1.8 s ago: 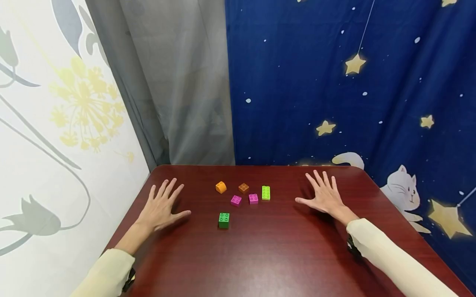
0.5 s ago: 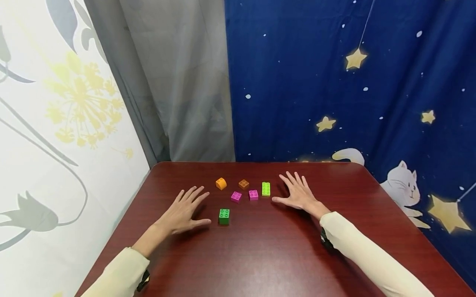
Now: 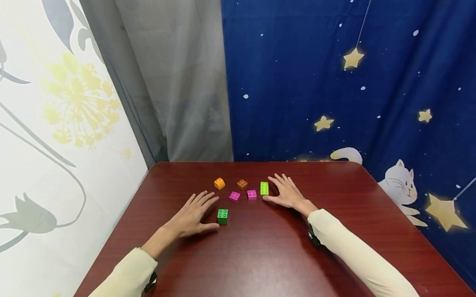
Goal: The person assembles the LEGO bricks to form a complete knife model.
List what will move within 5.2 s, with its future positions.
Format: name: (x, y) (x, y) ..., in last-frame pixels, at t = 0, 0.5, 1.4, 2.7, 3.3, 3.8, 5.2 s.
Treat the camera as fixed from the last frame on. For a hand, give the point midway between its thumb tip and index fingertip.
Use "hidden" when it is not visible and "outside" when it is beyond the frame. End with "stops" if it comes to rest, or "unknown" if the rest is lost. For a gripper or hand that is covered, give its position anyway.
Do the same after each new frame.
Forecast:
long lime green LEGO plate: (264, 189) (264, 189) (268, 189) (264, 193) (245, 199) (233, 204) (225, 206)
right hand: (263, 188) (259, 188) (263, 190) (258, 194) (238, 201) (227, 206) (219, 209)

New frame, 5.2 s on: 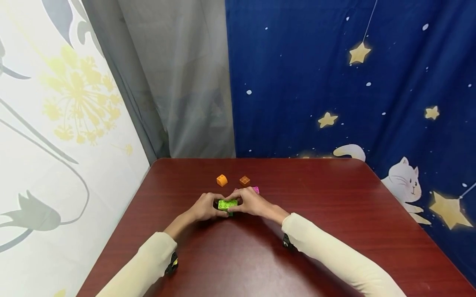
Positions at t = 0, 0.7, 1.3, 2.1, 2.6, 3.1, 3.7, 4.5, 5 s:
magenta square LEGO brick: (256, 191) (256, 191) (256, 191) (251, 193) (236, 196) (227, 202) stops
right hand: (222, 206) (235, 197) (249, 192) (244, 194) (230, 198) (222, 203) (222, 204) (231, 195) (232, 195)

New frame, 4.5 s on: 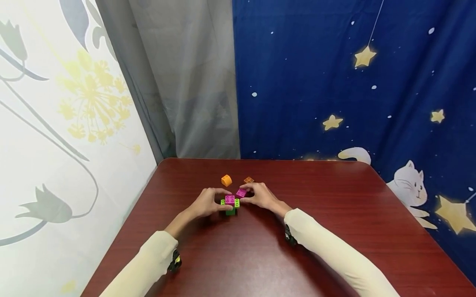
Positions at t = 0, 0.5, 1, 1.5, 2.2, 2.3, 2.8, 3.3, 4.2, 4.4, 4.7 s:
magenta square LEGO plate: (242, 193) (242, 194) (243, 191) (236, 193) (231, 196) stops
right hand: (236, 195) (236, 194) (237, 192) (229, 194) (224, 197) (223, 197) (223, 197) (223, 197) (224, 199) (224, 198) (226, 193)

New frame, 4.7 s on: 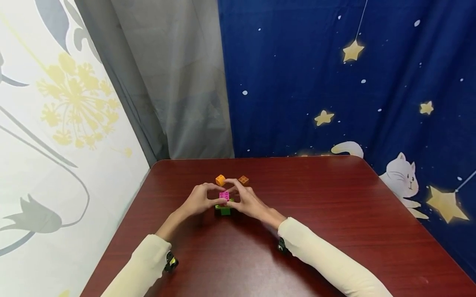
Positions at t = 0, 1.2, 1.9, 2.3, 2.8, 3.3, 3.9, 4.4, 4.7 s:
brown square LEGO plate: (243, 179) (243, 179) (243, 180) (245, 185) (248, 192) (245, 191) (237, 186) (226, 191) (223, 193)
right hand: (220, 194) (239, 184) (236, 184) (238, 188) (242, 196) (238, 194) (230, 190) (219, 194) (216, 195)

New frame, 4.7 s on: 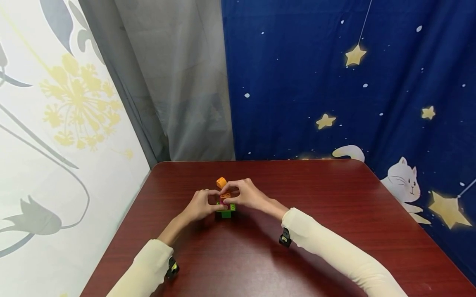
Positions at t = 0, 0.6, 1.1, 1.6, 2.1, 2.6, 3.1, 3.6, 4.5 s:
orange curved LEGO brick: (221, 182) (221, 182) (221, 182) (221, 182) (221, 182) (221, 182) (221, 182) (223, 183) (242, 196)
right hand: (218, 198) (215, 199) (215, 200) (217, 197) (219, 197) (231, 189) (228, 183) (220, 184) (236, 199)

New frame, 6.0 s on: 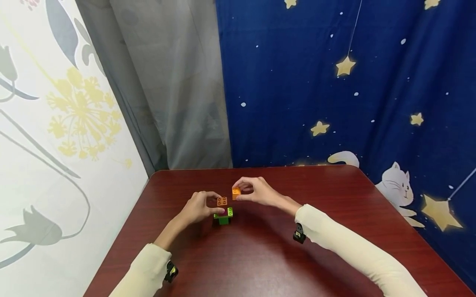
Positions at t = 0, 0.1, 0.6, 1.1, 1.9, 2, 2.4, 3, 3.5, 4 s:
dark green LEGO brick: (224, 220) (224, 220) (224, 221) (224, 220) (224, 221) (224, 220) (224, 221) (224, 221) (237, 218) (253, 219)
long lime green LEGO plate: (224, 213) (224, 212) (224, 213) (224, 213) (223, 213) (224, 213) (224, 214) (224, 214) (237, 211) (253, 210)
magenta square LEGO brick: (223, 211) (223, 211) (223, 212) (223, 211) (223, 212) (224, 212) (224, 212) (224, 212) (236, 209) (253, 207)
brown square LEGO plate: (222, 201) (222, 201) (221, 202) (221, 204) hidden hidden hidden hidden hidden (252, 198)
orange curved LEGO brick: (236, 193) (234, 193) (225, 195) (221, 197) (221, 199) (222, 199) (221, 200) (222, 199) (235, 196) (252, 190)
left hand: (219, 206) (219, 206) (218, 206) (218, 207) (218, 206) (218, 206) (218, 207) (219, 207) (232, 204) (245, 203)
right hand: (230, 194) (228, 194) (220, 197) (215, 199) (215, 200) (216, 200) (215, 200) (216, 200) (229, 197) (246, 191)

